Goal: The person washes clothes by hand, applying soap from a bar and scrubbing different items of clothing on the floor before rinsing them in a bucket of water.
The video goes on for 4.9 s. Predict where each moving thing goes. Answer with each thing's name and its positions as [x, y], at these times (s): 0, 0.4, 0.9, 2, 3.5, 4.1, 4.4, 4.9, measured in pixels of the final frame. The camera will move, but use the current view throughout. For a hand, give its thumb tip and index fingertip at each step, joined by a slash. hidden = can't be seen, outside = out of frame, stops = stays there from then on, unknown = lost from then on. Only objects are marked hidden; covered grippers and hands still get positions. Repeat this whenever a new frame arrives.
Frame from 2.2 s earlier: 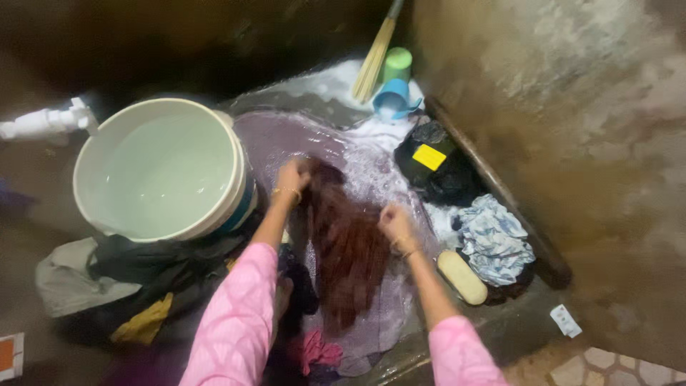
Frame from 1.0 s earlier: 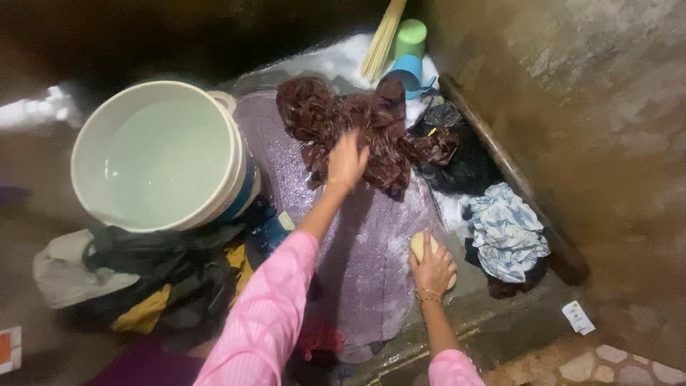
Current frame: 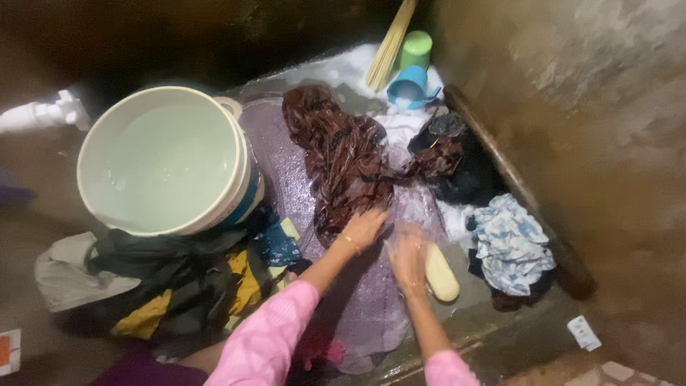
dark brown cloth: [345, 163] [345, 168] [356, 154] [353, 178] [357, 172] [354, 174] [360, 176] [355, 196]
yellow soap bar: [444, 140] [444, 140] [444, 140] [444, 140] [371, 250] [453, 216] [505, 204] [505, 204]
left hand: [374, 223]/[378, 209] [318, 222]/[316, 208] [332, 210]/[331, 209] [363, 249]/[357, 220] [356, 277]/[353, 270] [348, 249]/[353, 243] [354, 250]/[368, 241] [357, 277]/[356, 264]
right hand: [385, 245]/[398, 227] [360, 239]/[361, 228] [394, 230]/[393, 224] [430, 166]/[447, 146] [368, 249]/[382, 234] [433, 223]/[448, 205] [442, 237]/[455, 226] [434, 272]/[446, 252]

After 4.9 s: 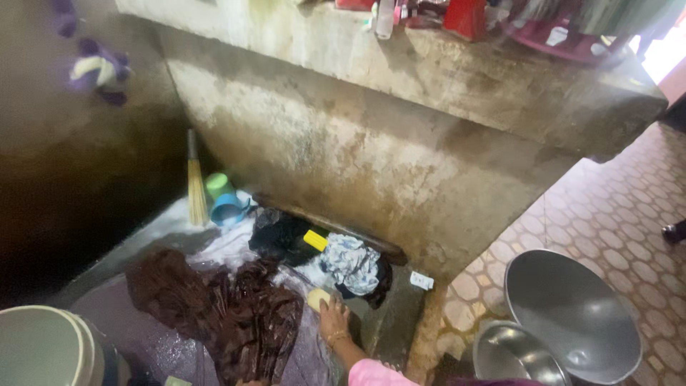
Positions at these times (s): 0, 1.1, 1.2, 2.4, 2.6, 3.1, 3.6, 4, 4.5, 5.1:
dark brown cloth: [225, 311] [228, 316] [229, 316] [223, 306] [216, 300] [218, 303] [216, 305] [218, 302] [235, 313] [230, 309]
cream oval scrub brush: [324, 305] [299, 302] [300, 303] [302, 330] [301, 328] [301, 328] [302, 328] [300, 326] [294, 337] [287, 383]
left hand: [269, 373]/[265, 364] [288, 374]/[278, 348] [279, 369]/[276, 356] [286, 372]/[288, 355] [285, 374]/[283, 357] [288, 379]/[284, 354] [286, 382]/[286, 361] [277, 366]/[268, 352] outside/[262, 356] outside/[265, 360]
right hand: [323, 316]/[322, 295] [295, 318]/[290, 291] [296, 318]/[292, 291] [309, 339]/[295, 322] [307, 344]/[293, 327] [307, 349]/[293, 329] [308, 352]/[295, 329] [306, 342]/[292, 318] [294, 361]/[287, 337] [285, 360]/[288, 349]

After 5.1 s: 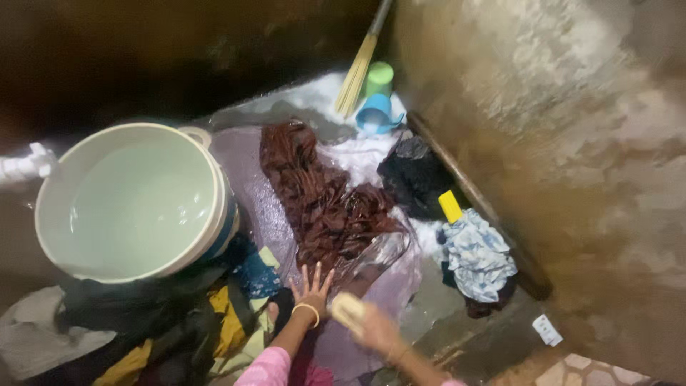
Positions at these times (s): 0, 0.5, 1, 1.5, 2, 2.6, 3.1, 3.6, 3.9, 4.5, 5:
dark brown cloth: [327, 206] [334, 216] [328, 207] [339, 215] [327, 206] [332, 220] [331, 232] [333, 246] [341, 240] [343, 250] [344, 244]
cream oval scrub brush: [352, 314] [410, 245] [368, 274] [425, 251] [379, 273] [381, 249] [359, 258] [387, 235] [334, 311] [349, 206] [364, 189]
left hand: [340, 315]/[333, 269] [338, 313]/[334, 268] [336, 310]/[332, 266] [367, 304]/[366, 274] [371, 302]/[373, 297] [357, 301]/[370, 273] [359, 335]/[355, 331] [364, 358]/[359, 351] [374, 356]/[370, 347] [370, 363]/[365, 354] [370, 373]/[370, 360]
right hand: [358, 292]/[364, 283] [389, 261]/[404, 257] [374, 265]/[387, 258] [412, 256]/[425, 232] [372, 285]/[372, 263] [373, 254]/[387, 233] [362, 255]/[357, 246] [372, 236]/[388, 221] [342, 263]/[342, 249] [335, 213]/[341, 209] [354, 194]/[356, 182]

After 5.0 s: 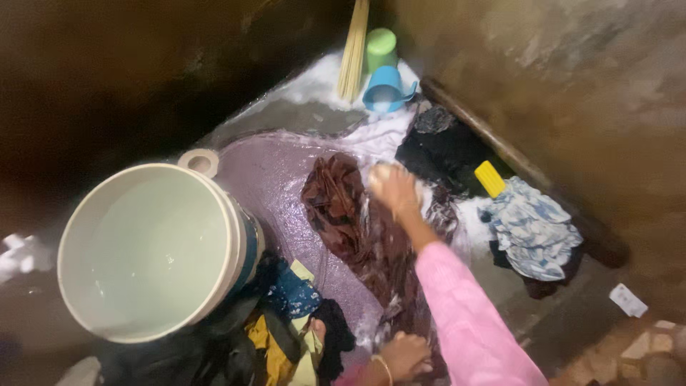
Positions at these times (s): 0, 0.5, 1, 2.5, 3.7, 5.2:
dark brown cloth: [375, 241] [372, 230] [370, 269] [389, 265] [360, 241] [377, 262]
cream oval scrub brush: [384, 181] [431, 222] [397, 230] [362, 228] [467, 248] [467, 248]
left hand: [428, 374]/[426, 361] [413, 277]/[422, 270] [410, 366]/[410, 349] [428, 367]/[432, 358] [345, 208]/[337, 208] [372, 257]/[369, 253]
right hand: [374, 189]/[374, 175] [416, 234]/[426, 222] [387, 246]/[391, 228] [346, 229]/[351, 205] [348, 208]/[359, 198] [379, 254]/[386, 244]

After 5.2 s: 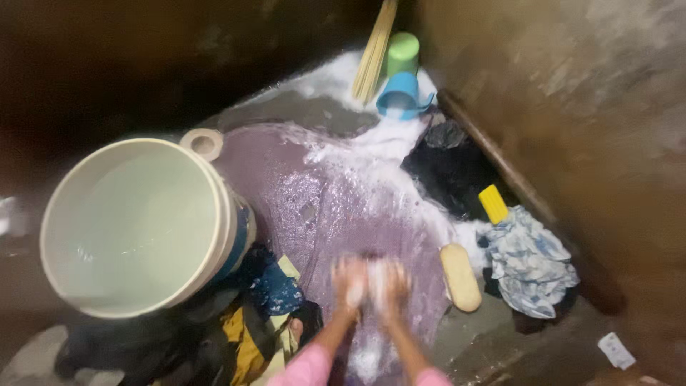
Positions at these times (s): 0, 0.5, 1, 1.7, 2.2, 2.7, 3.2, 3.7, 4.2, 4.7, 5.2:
dark brown cloth: [370, 273] [364, 294] [373, 289] [196, 231] [184, 220] [192, 222] [165, 227] [195, 217] [181, 223] [216, 216] [357, 275]
left hand: [366, 267]/[363, 263] [372, 298]/[366, 285] [364, 253]/[359, 250] [236, 201]/[192, 172] [225, 219]/[198, 201] [163, 186]/[150, 182] [231, 224]/[213, 208] [217, 192]/[183, 172] [208, 210]/[200, 203] [233, 200]/[234, 191] [347, 271]/[357, 258]
right hand: [373, 265]/[381, 256] [369, 294]/[381, 283] [364, 259]/[365, 253] [391, 274]/[387, 273] [385, 277]/[387, 276] [379, 275]/[381, 274] [375, 285]/[376, 282] [372, 283]/[375, 278] [365, 273]/[367, 268] [343, 265]/[334, 252] [395, 251]/[371, 237]

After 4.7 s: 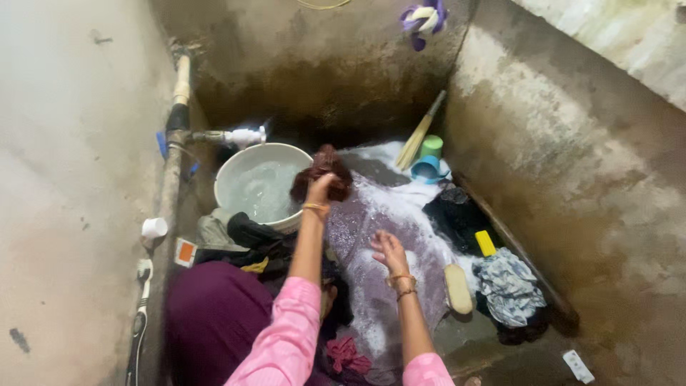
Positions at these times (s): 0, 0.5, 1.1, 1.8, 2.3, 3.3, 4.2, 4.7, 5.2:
dark brown cloth: [324, 179] [391, 241] [382, 296] [381, 312] [376, 316] outside [345, 364] stops
blue and white patterned cloth: [508, 286] [508, 286] [508, 286] [508, 286] [508, 286] [508, 286] [520, 283] [466, 214] [435, 231]
left hand: [334, 175]/[334, 171] [388, 237]/[395, 233] [388, 290]/[377, 284] [401, 276]/[395, 269] [390, 315]/[389, 305] [378, 363]/[376, 347] [405, 296]/[402, 291] [421, 250]/[414, 221] [373, 215]/[369, 197]
right hand: [385, 234]/[378, 233] [420, 237]/[404, 228] [411, 304]/[410, 297] [395, 280]/[401, 277] [388, 315]/[393, 309] [370, 359]/[372, 366] [526, 268]/[527, 275] [527, 197]/[533, 202] [554, 195]/[554, 202]

